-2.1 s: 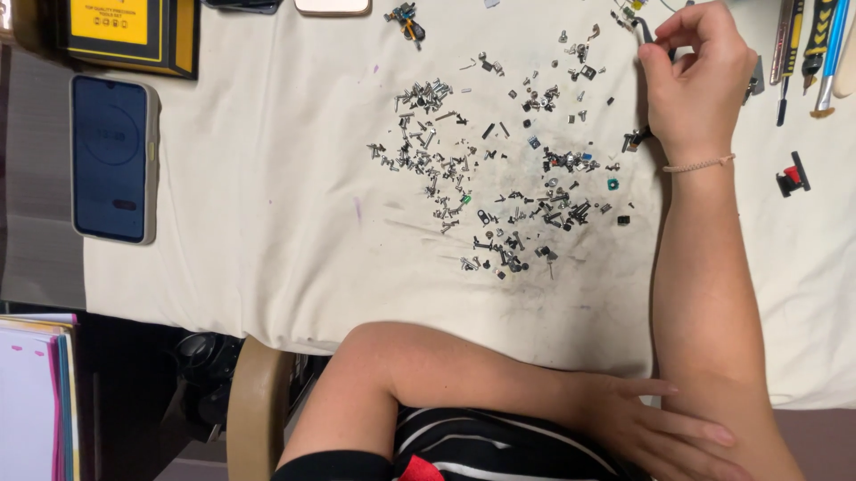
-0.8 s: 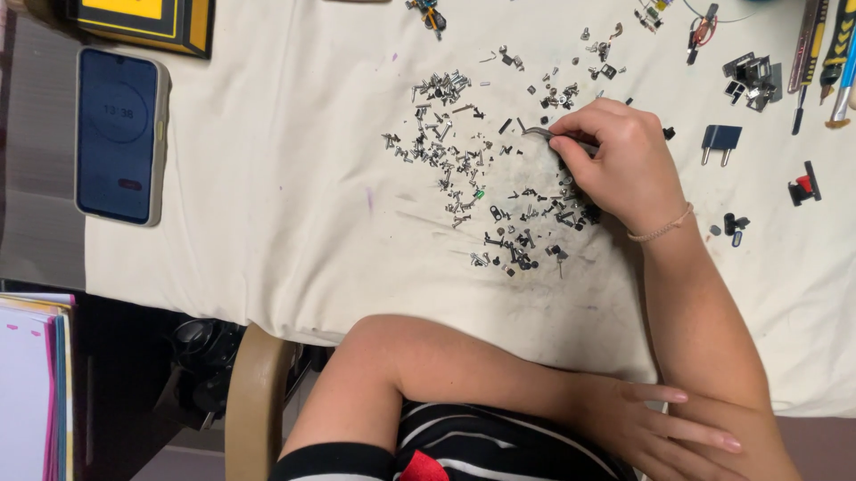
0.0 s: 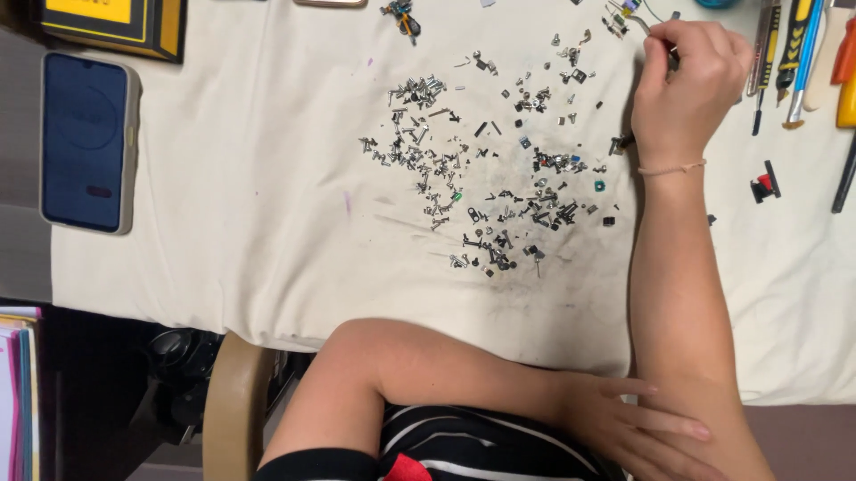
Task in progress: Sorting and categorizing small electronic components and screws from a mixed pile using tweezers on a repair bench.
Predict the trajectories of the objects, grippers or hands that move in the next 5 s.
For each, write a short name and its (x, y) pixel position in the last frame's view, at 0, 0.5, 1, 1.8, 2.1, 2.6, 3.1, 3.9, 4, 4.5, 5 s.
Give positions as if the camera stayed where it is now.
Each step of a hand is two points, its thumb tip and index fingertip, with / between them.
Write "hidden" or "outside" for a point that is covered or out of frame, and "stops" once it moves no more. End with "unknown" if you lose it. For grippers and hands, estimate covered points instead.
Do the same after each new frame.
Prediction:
curved metal tweezers: (662, 45) (654, 51) (580, 114) (528, 150) (658, 56) (644, 51) (627, 52) (625, 56) (636, 52) (717, 46) (726, 35)
tiny green component: (456, 196) (456, 196) (456, 196) (489, 156) (618, 39) (611, 34) stops
left hand: outside/(717, 479) (658, 480)/(708, 476) (657, 468)/(706, 459) (650, 471)/(703, 456) (671, 480)/(722, 480) outside outside (677, 480)/(722, 478) outside/(721, 479) outside outside
right hand: (653, 44)/(644, 43) (650, 50)/(649, 40) (568, 114)/(562, 104) (524, 145)/(523, 149) (652, 55)/(646, 54) (645, 53)/(636, 46) (629, 55)/(619, 44) (630, 58)/(653, 37) (643, 55)/(683, 36) (732, 56)/(774, 43) (735, 50)/(756, 31)

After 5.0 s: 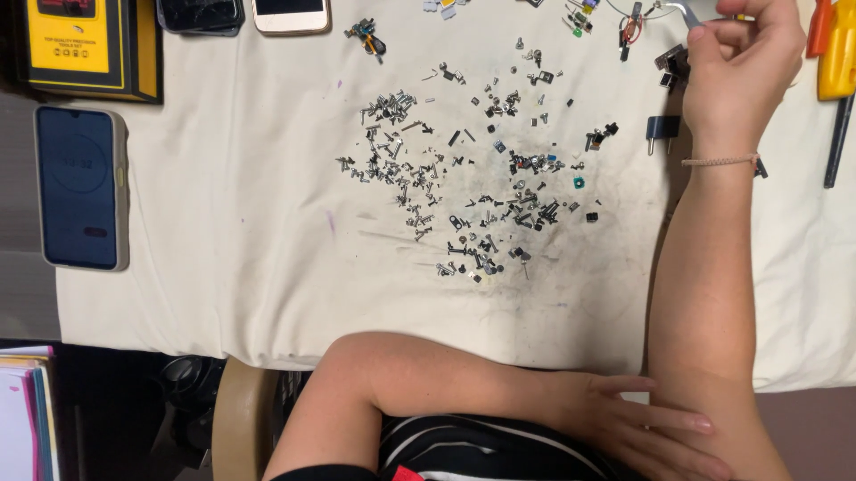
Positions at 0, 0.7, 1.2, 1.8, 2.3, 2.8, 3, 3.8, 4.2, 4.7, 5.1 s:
curved metal tweezers: (693, 20) (679, 52) (681, 43) (645, 82) (637, 136) (596, 157) (586, 158) (625, 39) (620, 40) (578, 74) (590, 193)
tiny blue component: (552, 159) (552, 159) (552, 159) (552, 159) (552, 159) (552, 159) (552, 159) (586, 19) (579, 31) (579, 31) hidden
left hand: (683, 476)/(726, 478) outside/(728, 475) (686, 479)/(728, 477) outside outside outside outside outside outside outside/(709, 480) outside
right hand: (704, 34)/(723, 14) (688, 53)/(673, 47) (687, 51)/(683, 36) (649, 91)/(649, 73) (643, 139)/(641, 132) (594, 161)/(588, 153) (590, 160)/(582, 156) (623, 41)/(614, 32) (618, 45)/(611, 33) (582, 82)/(591, 49) (585, 195)/(587, 188)

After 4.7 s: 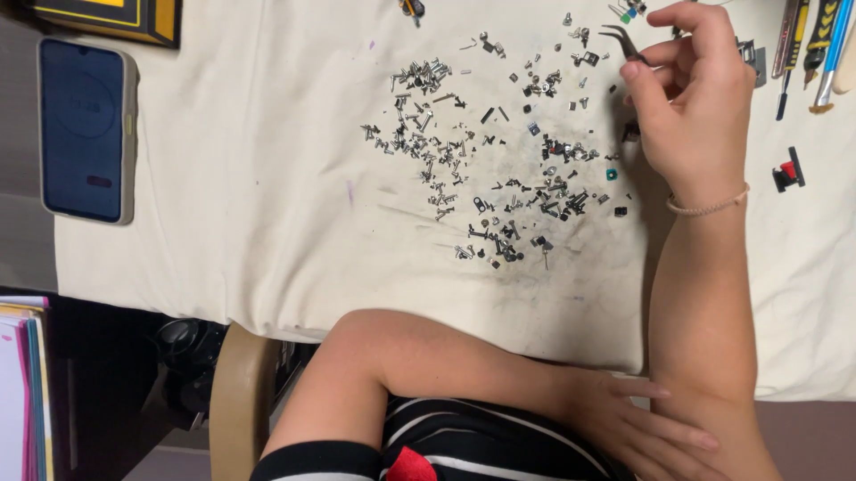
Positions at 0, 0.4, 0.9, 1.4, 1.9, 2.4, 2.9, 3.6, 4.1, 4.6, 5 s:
curved metal tweezers: (634, 56) (629, 186) (623, 250) (573, 277) (625, 230) hidden hidden (533, 282) (605, 126) (652, 27) (548, 267)
tiny dark square chip: (495, 265) (495, 265) (495, 265) (495, 265) (495, 265) (495, 265) (495, 265) (499, 263) (574, 101) hidden hidden
left hand: outside outside outside outside (653, 467)/outside (675, 464)/outside (680, 458)/outside outside outside outside outside
right hand: (636, 65)/(653, 29) (623, 188)/(627, 180) (621, 257)/(627, 249) (573, 288)/(581, 284) (624, 232)/(626, 231) (678, 42)/(684, 52) unknown

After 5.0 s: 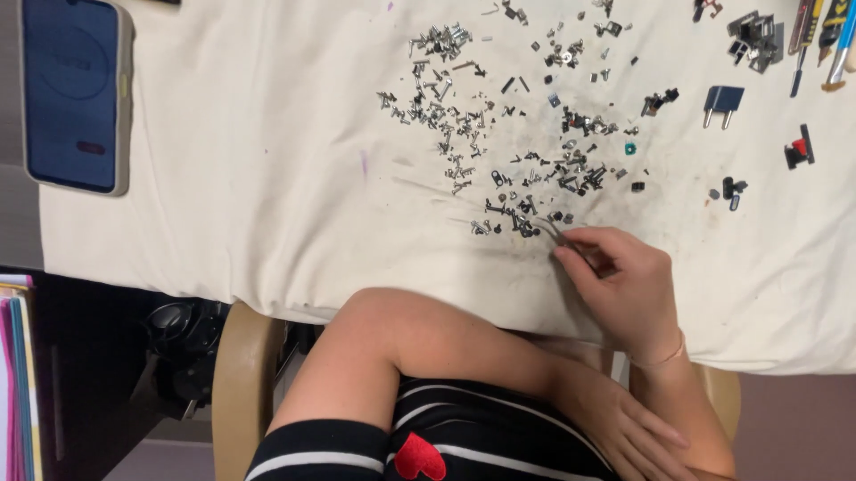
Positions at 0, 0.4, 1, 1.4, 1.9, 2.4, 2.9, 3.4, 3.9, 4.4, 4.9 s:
curved metal tweezers: (567, 242) (550, 249) (668, 242) (749, 220) (599, 202) (538, 210) (726, 219) (758, 251) (603, 242) (620, 230) outside
black oval plastic piece: hidden (527, 228) (658, 205) (741, 212) (705, 217) stops
small oval ring bracket: (498, 178) (498, 178) (498, 178) (498, 178) (498, 178) (498, 178) (707, 181) (737, 206) hidden hidden hidden
small black square component: (556, 216) (556, 216) (556, 216) (556, 216) (556, 216) (556, 216) (556, 216) (556, 216) (559, 221) (578, 209) outside
left hand: (636, 473)/(662, 480) outside (645, 464)/outside (648, 449)/outside outside (631, 474)/outside (654, 479)/outside (675, 454)/outside outside outside (651, 462)/outside
right hand: (560, 250)/(566, 235) (551, 256)/(554, 248) (667, 241)/(671, 236) (753, 229)/(753, 226) (598, 206)/(604, 186) (531, 205)/(522, 200) (719, 222)/(726, 215) (751, 251)/(756, 240) (602, 243)/(601, 234) (613, 231)/(615, 223) (623, 4)/outside

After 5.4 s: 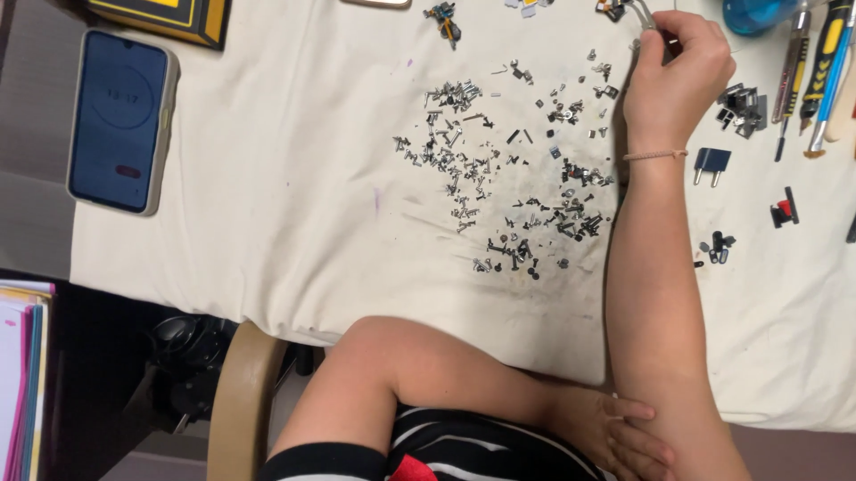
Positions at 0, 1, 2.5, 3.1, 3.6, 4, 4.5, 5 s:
curved metal tweezers: (653, 27) (487, 125) (535, 97) (530, 103) (545, 88) (571, 8) (581, 104) (537, 131)
left hand: outside (637, 463)/(670, 468) (635, 470)/(675, 474) (642, 472)/(674, 478) (638, 477)/(676, 475) (632, 472)/(675, 472) outside/(670, 480) outside
right hand: (657, 33)/(650, 23) (487, 126)/(474, 120) (544, 106)/(534, 94) (538, 108)/(528, 100) (552, 87)/(540, 82) (577, 16)/(570, 6) (587, 113)/(579, 86) (553, 126)/(539, 128)

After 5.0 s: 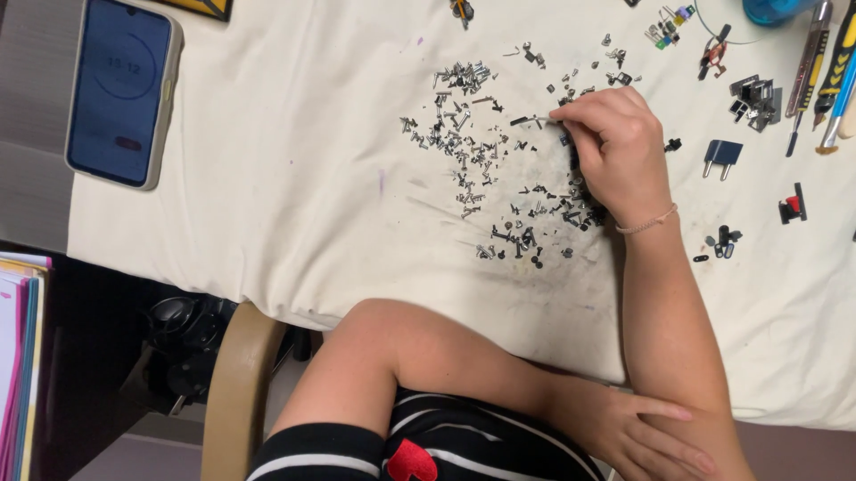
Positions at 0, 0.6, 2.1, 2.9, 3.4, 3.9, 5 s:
curved metal tweezers: (554, 120) (574, 131) (781, 277) (688, 151) (751, 126) (724, 145) (624, 166)
short flat black bar: (519, 120) (519, 120) (752, 240) hidden hidden hidden hidden
left hand: (649, 480)/(679, 480) outside outside (646, 480)/outside outside outside/(730, 477) outside
right hand: (571, 115)/(556, 117) (583, 134)/(568, 124) (786, 288)/(783, 269) (730, 130)/(725, 98) (766, 136)/(731, 105) (740, 121)/(715, 96) (609, 152)/(618, 144)

